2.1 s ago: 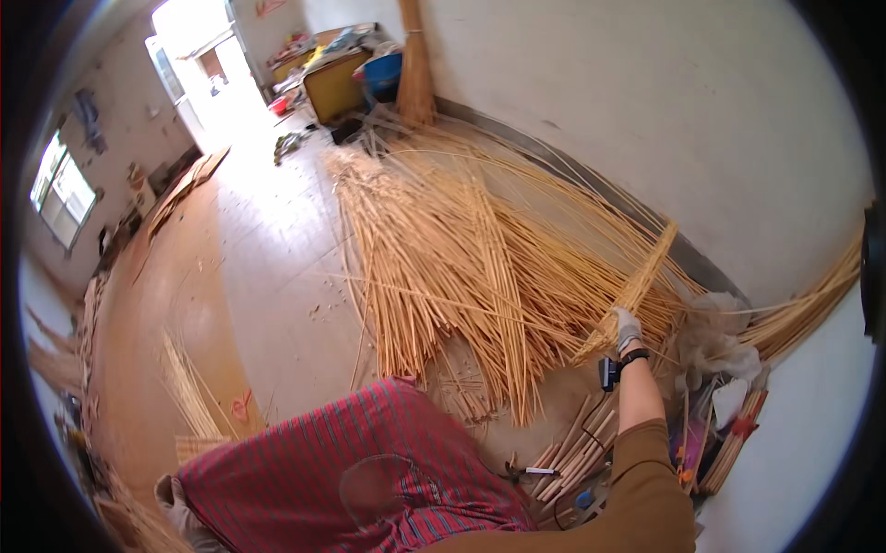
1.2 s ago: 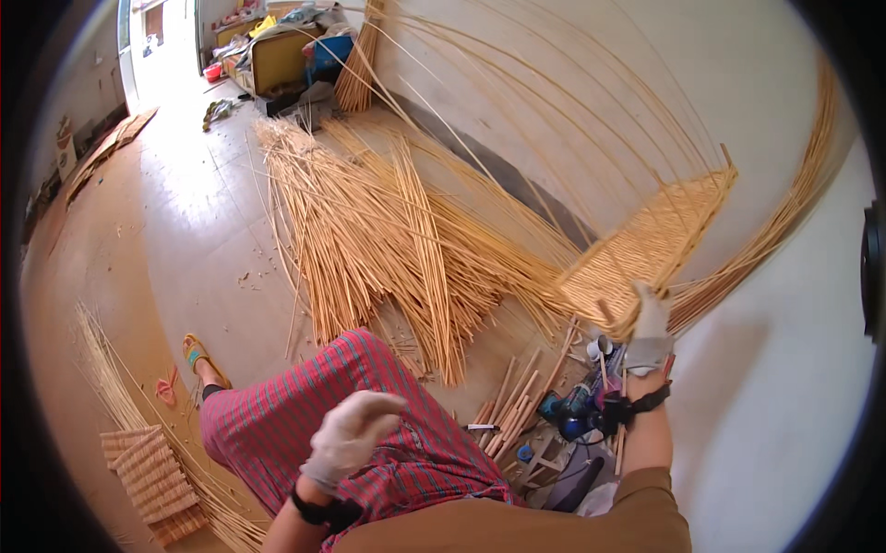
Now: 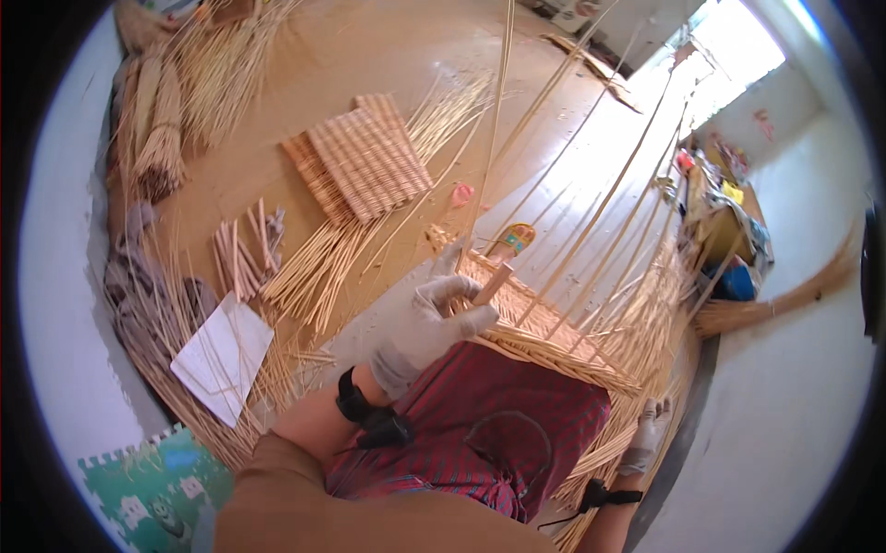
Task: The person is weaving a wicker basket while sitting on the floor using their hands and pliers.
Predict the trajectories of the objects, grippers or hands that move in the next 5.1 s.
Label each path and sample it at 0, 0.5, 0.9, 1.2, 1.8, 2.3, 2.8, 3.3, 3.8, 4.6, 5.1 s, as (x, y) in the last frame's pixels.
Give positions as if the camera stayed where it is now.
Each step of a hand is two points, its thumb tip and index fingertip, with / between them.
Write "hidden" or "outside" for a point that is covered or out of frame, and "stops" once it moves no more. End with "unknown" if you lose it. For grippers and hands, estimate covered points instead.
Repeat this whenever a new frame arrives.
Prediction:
rectangular wicker basket base with upright stakes: (543, 325) (501, 298) (527, 303) (539, 292) (516, 296) (514, 298) (539, 316) (532, 315) (538, 317) (549, 332) (554, 335)
red-handled cutting pliers: (470, 505) (470, 505) (470, 505) (470, 505) (470, 505) (470, 505) (470, 505) (470, 505) (470, 505) (520, 490) (578, 427)
left hand: (485, 314)/(485, 306) (396, 272)/(391, 268) (387, 249)/(390, 252) (425, 224)/(431, 224) (422, 229)/(427, 226) (415, 225)/(417, 219) (513, 328)/(532, 314) (514, 332)/(536, 321) (512, 319)/(530, 312) (515, 345)/(539, 337) (527, 352)/(551, 337)
right hand: (654, 399)/(665, 389) (622, 373)/(616, 366) (611, 370)/(610, 361) (612, 376)/(613, 367) (586, 354)/(585, 351) (584, 353)/(578, 347) (602, 372)/(576, 354) (493, 458)/(503, 456) (434, 510)/(463, 516) (512, 494)/(527, 486) (559, 429)/(598, 430)

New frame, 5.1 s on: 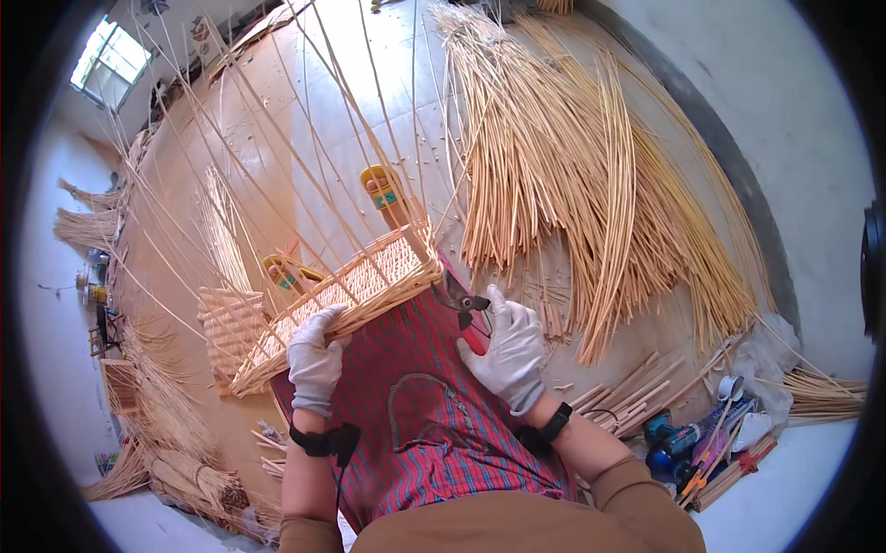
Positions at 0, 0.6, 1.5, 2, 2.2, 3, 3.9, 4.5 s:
rectangular wicker basket base with upright stakes: (343, 303) (342, 302) (337, 376) (281, 382) (298, 351) (321, 306) (347, 278) (352, 269)
red-handled cutting pliers: (468, 321) (466, 324) hidden hidden hidden hidden (550, 393) (550, 393)
left hand: (349, 341)/(341, 309) (345, 341)/(339, 310) (243, 445)/(255, 402) (303, 502)/(265, 479) (276, 460)/(256, 440) (232, 385)/(232, 375) (264, 331)/(238, 314) (353, 324)/(337, 295)
right hand: (462, 341)/(500, 286) (467, 341)/(476, 297) (427, 346)/(419, 284) (328, 447)/(315, 436) (322, 461)/(286, 451) (458, 219)/(417, 243) (471, 279)/(478, 266) (471, 240)/(481, 223)

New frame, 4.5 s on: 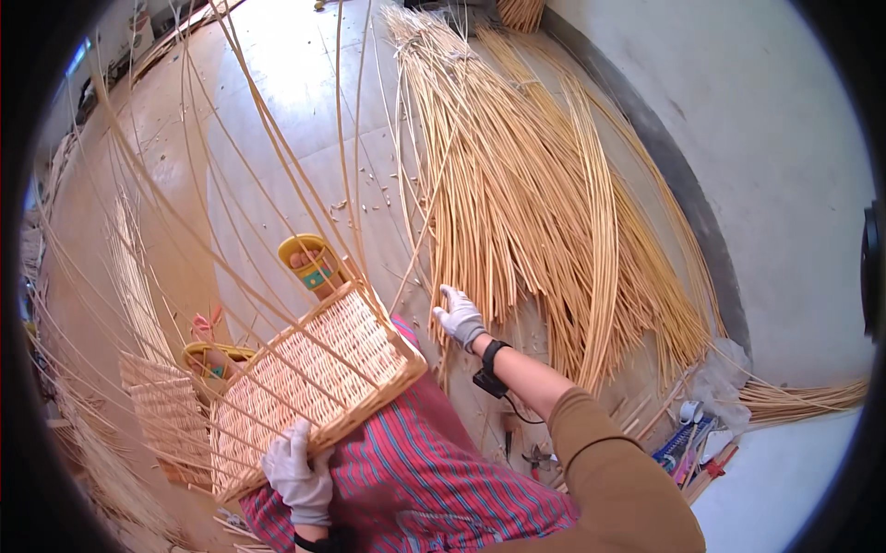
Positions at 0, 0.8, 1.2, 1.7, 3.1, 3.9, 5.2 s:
rectangular wicker basket base with upright stakes: (316, 387) (320, 382) (319, 387) (320, 385) (294, 388) stops
small bundle of willow rods: hidden hidden (477, 240) (470, 235) (497, 381) (547, 432) (509, 443)
left hand: (331, 452)/(304, 424) (335, 452)/(304, 425) (336, 449)/(307, 425) (331, 444)/(306, 424) (530, 420)/(538, 411) (591, 496)/(595, 480) (527, 489)/(541, 472)
right hand: (435, 308)/(444, 286) (489, 297)/(511, 272) (467, 298)/(494, 278) (466, 294)/(485, 285) (516, 447)/(496, 460) (534, 418)/(501, 415) (536, 431)/(515, 429)

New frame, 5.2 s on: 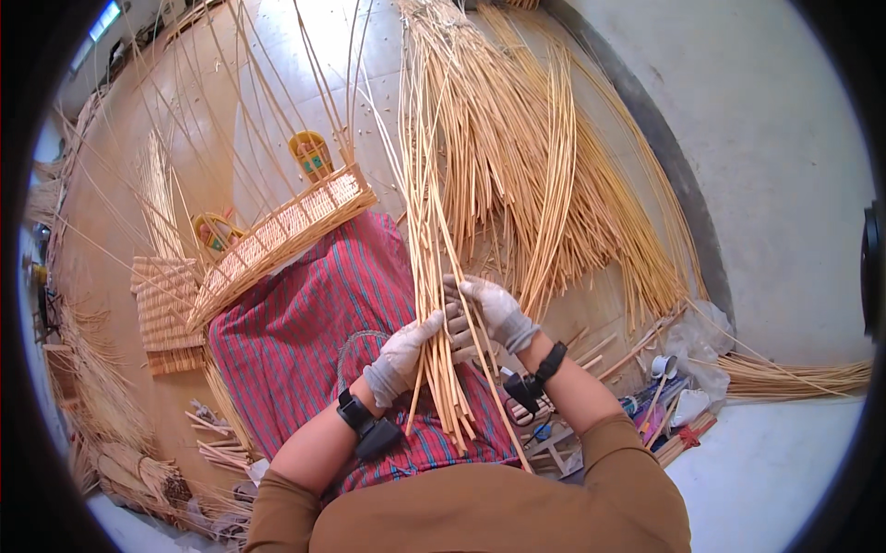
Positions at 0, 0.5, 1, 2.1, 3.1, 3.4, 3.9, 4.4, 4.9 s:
rectangular wicker basket base with upright stakes: (281, 241) (281, 241) (281, 241) (281, 241) (281, 241) (281, 241) (281, 241) (281, 241) (270, 257)
small bundle of willow rods: (432, 276) (436, 288) (430, 283) (414, 265) (405, 250) (316, 310) (357, 335) (340, 373) (340, 373)
single willow weaving rod: hidden hidden hidden hidden hidden hidden hidden (303, 410) (511, 93)
left hand: (439, 314)/(457, 309) (446, 327)/(455, 312) (446, 322)/(450, 304) (429, 308)/(433, 291) (419, 289)/(418, 257) (310, 445)/(291, 375) (251, 435)/(250, 419) (228, 409)/(231, 392) (286, 268)/(268, 236)
right hand: (463, 281)/(446, 280) (440, 289)/(443, 287) (474, 265)/(479, 264) (409, 250)/(414, 231) (413, 415)/(400, 406) (378, 274)/(359, 242) (292, 370)/(277, 345) (377, 433)/(350, 412) (386, 167)/(384, 160)

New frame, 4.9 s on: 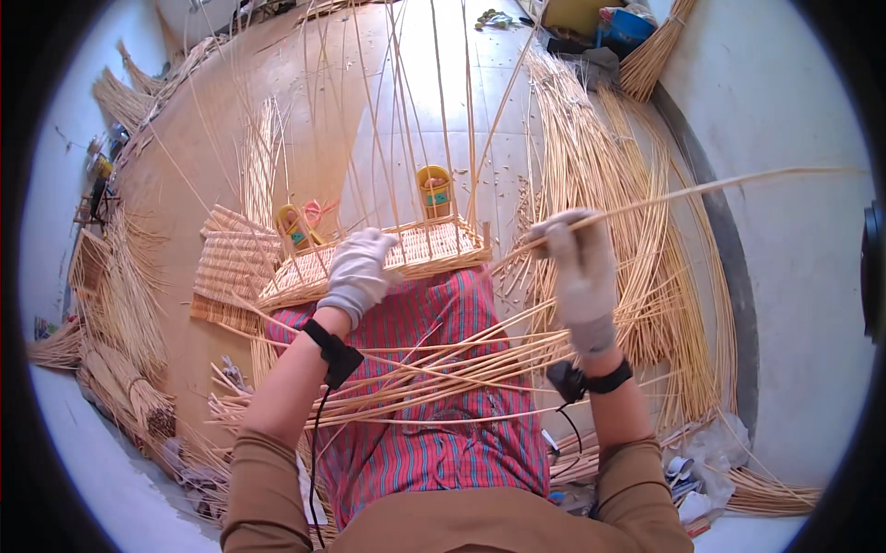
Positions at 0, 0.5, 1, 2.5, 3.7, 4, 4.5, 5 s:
rectangular wicker basket base with upright stakes: (377, 263) (370, 261) (371, 261) (362, 256) (366, 261) (365, 264) (358, 269) (372, 267)
small bundle of willow rods: (422, 387) (437, 397) (447, 396) (443, 392) (456, 393) stops
single willow weaving rod: (651, 202) (549, 218) (555, 203) (520, 219) (520, 219) (520, 219) (520, 219) (527, 203)
single willow weaving rod: hidden hidden hidden hidden (588, 246) (574, 237) (398, 150) (584, 212)
left hand: (406, 279)/(397, 245) (410, 374)/(406, 345) (430, 255)/(432, 250) (391, 305)/(398, 290) (229, 297)/(216, 287) (336, 284)/(331, 262) (410, 256)/(416, 263) (418, 254)/(411, 265)
right hand: (554, 230)/(552, 224) (515, 230)/(516, 233) (504, 241)/(509, 243) (456, 373)/(462, 369) (487, 248)/(494, 250) (478, 253)/(486, 252) (399, 189)/(386, 168) (472, 248)/(469, 243)

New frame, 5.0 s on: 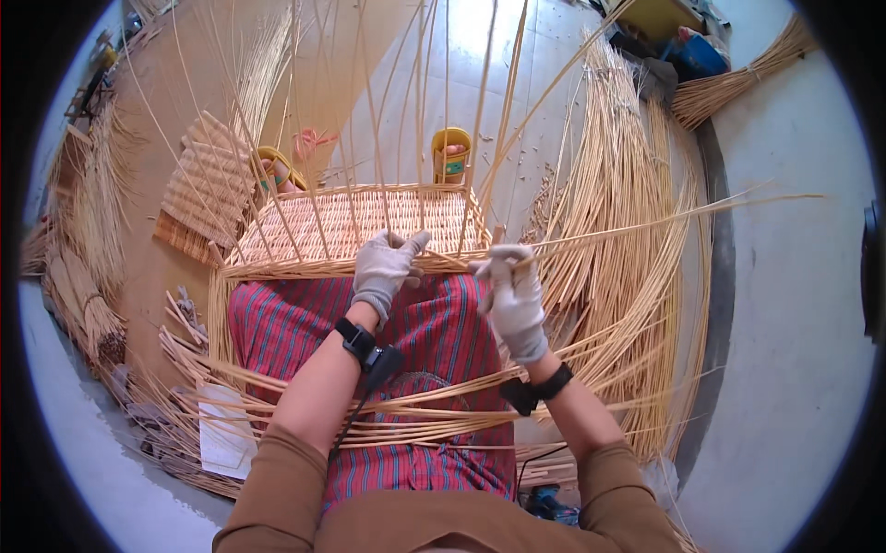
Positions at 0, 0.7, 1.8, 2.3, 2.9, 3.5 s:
rectangular wicker basket base with upright stakes: (360, 232) (367, 231) (356, 188) (363, 176) (368, 214) (368, 214)
small bundle of willow rods: (443, 408) (443, 408) (443, 408) (443, 408) (443, 408) (520, 417)
single willow weaving rod: (581, 238) (537, 144) (523, 68) (523, 68) hidden hidden
single willow weaving rod: (609, 235) (609, 235) (609, 235) (609, 235) (609, 235) (554, 202)
left hand: (421, 237)/(408, 246) (472, 243)/(465, 250) (386, 203)/(376, 167) (408, 182)/(393, 147) (506, 336)/(496, 265) (569, 428)/(566, 417)
right hand: (492, 258)/(490, 250) (525, 191)/(529, 192) (444, 206)/(451, 168) (426, 182)/(449, 145) (564, 158)/(551, 148) (572, 270)/(578, 258)

